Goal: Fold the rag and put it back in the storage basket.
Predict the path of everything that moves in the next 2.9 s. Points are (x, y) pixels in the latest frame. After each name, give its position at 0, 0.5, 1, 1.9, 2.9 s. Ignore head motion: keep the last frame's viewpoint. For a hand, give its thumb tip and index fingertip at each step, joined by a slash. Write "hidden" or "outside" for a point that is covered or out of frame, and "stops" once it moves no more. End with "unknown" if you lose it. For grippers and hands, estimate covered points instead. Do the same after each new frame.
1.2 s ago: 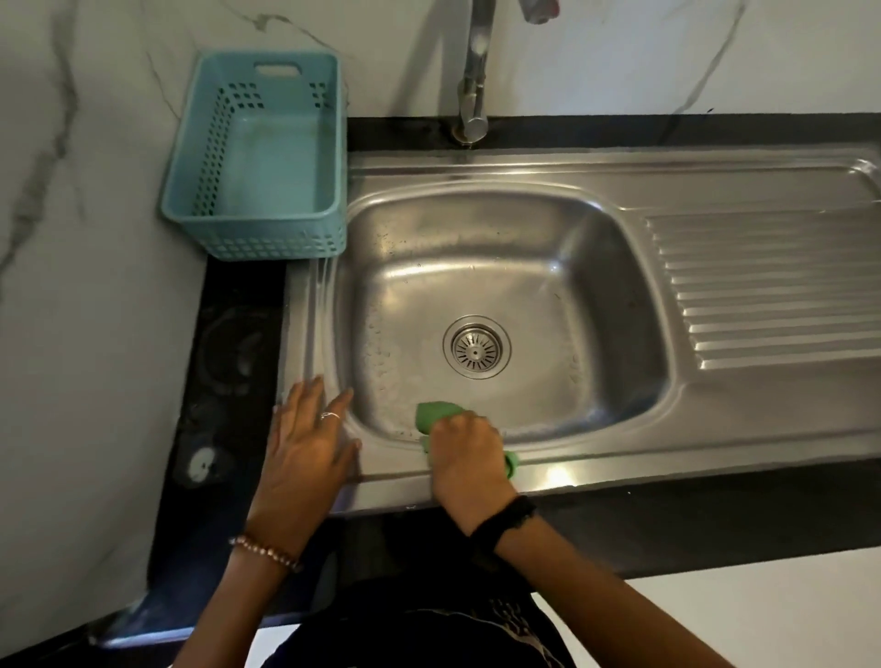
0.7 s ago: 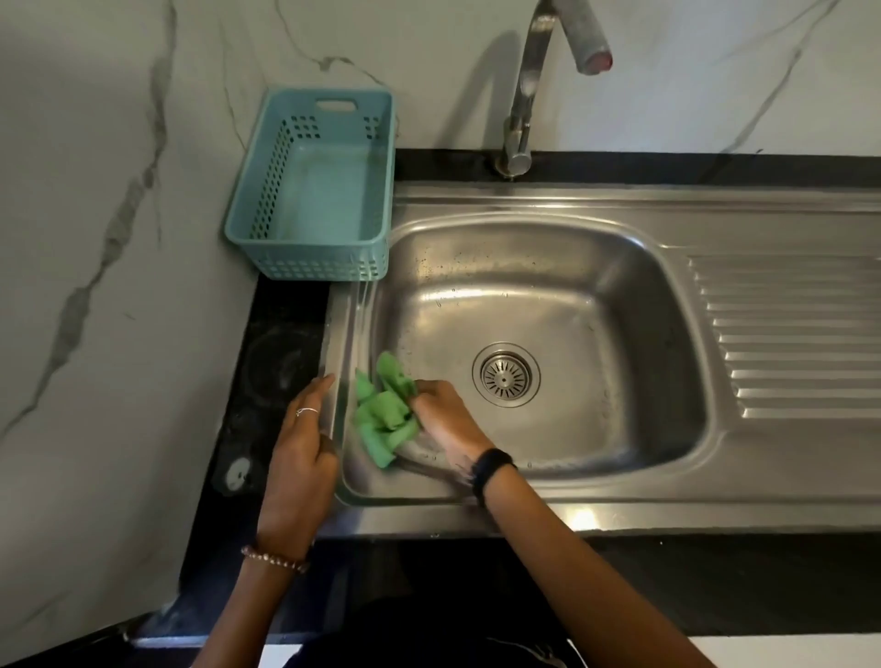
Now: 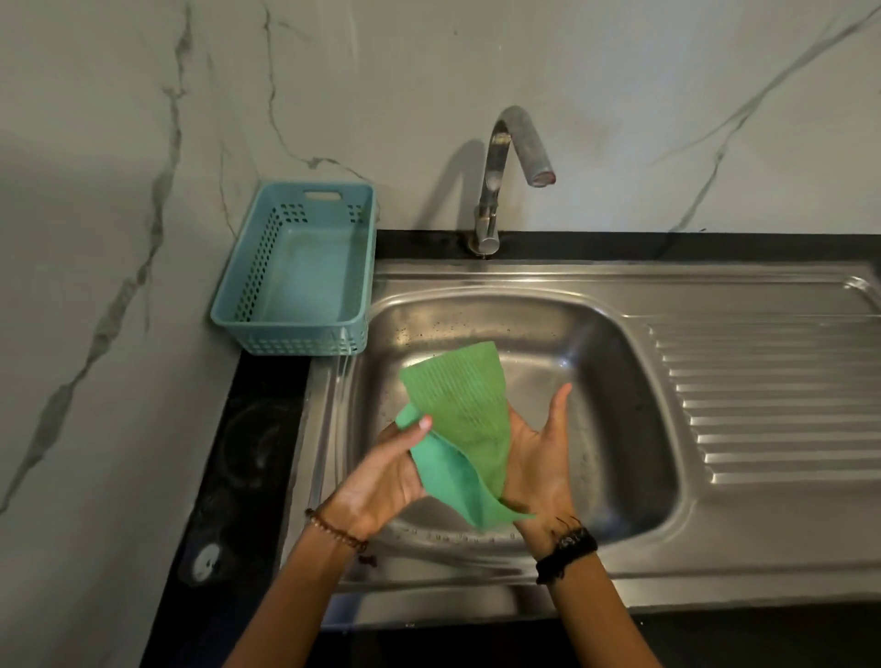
green cleaning rag: (458, 430) (433, 449) (465, 461) (474, 413) (313, 262)
left hand: (434, 412)/(460, 409) (385, 382)/(406, 378) (414, 435)/(424, 419) (395, 363)/(431, 382) (279, 291)/(285, 285)
right hand: (559, 383)/(461, 375) (504, 411)/(442, 424) (513, 443)/(495, 412) (556, 380)/(514, 387) (310, 208)/(290, 191)

